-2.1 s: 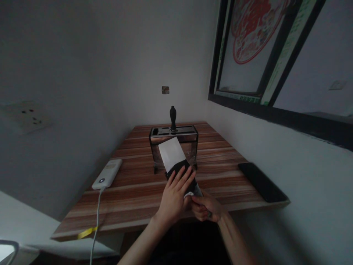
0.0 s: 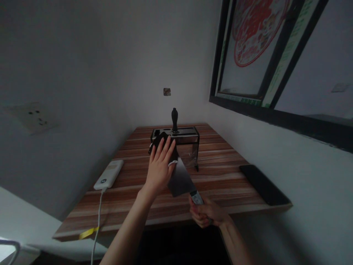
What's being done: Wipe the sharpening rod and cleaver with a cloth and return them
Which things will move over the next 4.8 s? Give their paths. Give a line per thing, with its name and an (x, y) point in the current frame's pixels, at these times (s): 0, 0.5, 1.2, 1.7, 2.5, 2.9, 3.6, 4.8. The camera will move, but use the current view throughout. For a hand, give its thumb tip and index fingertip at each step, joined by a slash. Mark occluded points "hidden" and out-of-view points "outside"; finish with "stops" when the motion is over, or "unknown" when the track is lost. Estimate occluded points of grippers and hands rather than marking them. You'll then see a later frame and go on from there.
steel cleaver: (181, 177) (190, 183) (176, 162) (176, 161) (186, 183) (181, 175) (186, 180) (177, 160)
black cloth with white edge: (164, 146) (174, 163) (184, 187) (184, 185) (174, 157) (167, 143) (174, 157) (185, 184)
left hand: (170, 160)/(175, 141) (180, 179)/(187, 160) (186, 202)/(200, 184) (186, 201)/(199, 182) (181, 172)/(186, 154) (175, 154)/(178, 138) (180, 170)/(186, 152) (194, 200)/(202, 181)

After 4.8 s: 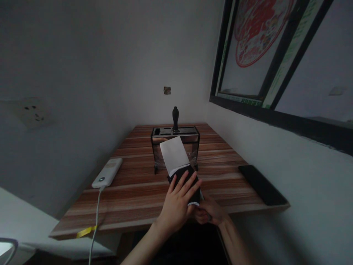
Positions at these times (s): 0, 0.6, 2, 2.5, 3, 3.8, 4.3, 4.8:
steel cleaver: (176, 159) (187, 181) (172, 148) (176, 158) (174, 155) (182, 174) (182, 174) (172, 149)
black cloth with white edge: (185, 183) (176, 158) (181, 169) (185, 182) (183, 178) (170, 144) (168, 141) (180, 168)
left hand: (194, 200)/(202, 181) (183, 172)/(190, 154) (188, 183)/(194, 164) (196, 199)/(201, 179) (190, 194)/(199, 175) (176, 157)/(183, 141) (176, 153)/(179, 135) (188, 184)/(194, 165)

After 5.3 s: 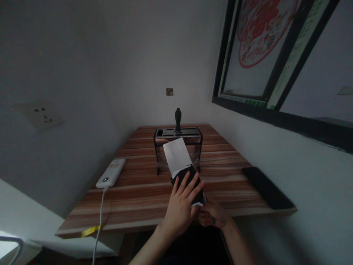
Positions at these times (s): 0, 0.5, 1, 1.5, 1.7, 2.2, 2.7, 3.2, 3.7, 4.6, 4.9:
steel cleaver: (179, 160) (179, 162) (175, 146) (186, 176) (186, 175) (189, 180) (175, 152) (178, 160) (179, 161) (187, 176) (185, 175)
black cloth with white edge: (188, 185) (188, 187) (181, 166) (174, 145) (175, 148) (178, 156) (184, 176) (186, 185) (187, 186) (175, 147) (173, 144)
left hand: (194, 201)/(204, 182) (194, 204)/(204, 183) (188, 183)/(197, 165) (181, 157)/(186, 141) unknown

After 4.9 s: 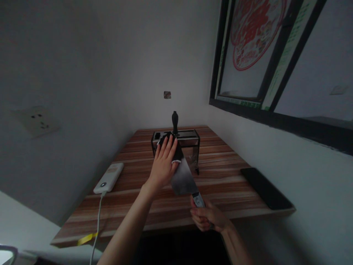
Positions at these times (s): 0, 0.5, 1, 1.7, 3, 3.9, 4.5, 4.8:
steel cleaver: (183, 177) (190, 185) (177, 164) (177, 162) (183, 177) (178, 164) (177, 163) (173, 152)
black cloth with white edge: (170, 147) (177, 164) (185, 189) (185, 188) (171, 147) (185, 189) (185, 189) (180, 172)
left hand: (174, 159)/(177, 139) (182, 178)/(186, 157) (190, 204)/(198, 183) (190, 202)/(198, 182) (174, 156)/(179, 138) (189, 204)/(199, 183) (189, 203)/(199, 183) (183, 186)/(193, 167)

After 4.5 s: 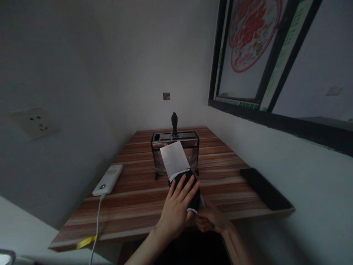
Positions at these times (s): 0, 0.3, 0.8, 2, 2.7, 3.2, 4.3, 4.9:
steel cleaver: (177, 164) (173, 153) (183, 178) (172, 151) (178, 166) (189, 185) (175, 179) (179, 172)
black cloth with white edge: (185, 190) (180, 173) (169, 148) (179, 171) (186, 192) (177, 168) (132, 151) (160, 198)
left hand: (189, 204)/(199, 184) (183, 187)/(192, 168) (173, 160)/(180, 142) (184, 185)/(189, 165) (189, 207)/(200, 187) (180, 182)/(189, 164) (125, 147)/(131, 141) (149, 193)/(155, 183)

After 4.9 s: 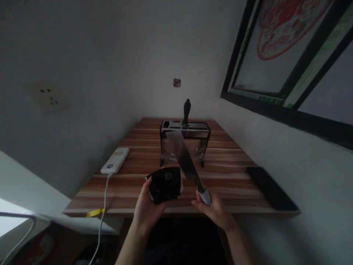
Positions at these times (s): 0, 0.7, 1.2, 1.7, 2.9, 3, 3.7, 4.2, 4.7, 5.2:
steel cleaver: (186, 162) (168, 177) (170, 173) (173, 166) (167, 159) (168, 157) (182, 171) (180, 167) (183, 171) (171, 159)
black cloth with white edge: (165, 184) (173, 199) (171, 199) hidden (181, 180) (182, 180) (166, 159) (160, 149) (163, 159) (187, 180)
left hand: (154, 178)/(161, 169) (174, 191)/(173, 187) (176, 190)/(174, 186) unknown
right hand: (192, 200)/(198, 201) (195, 206)/(190, 194) (190, 208)/(189, 206) (188, 200)/(189, 201) (186, 204)/(188, 200) (186, 202)/(188, 199) (188, 202)/(188, 199) (188, 203)/(189, 201) (188, 205)/(189, 201) (190, 204)/(187, 197)

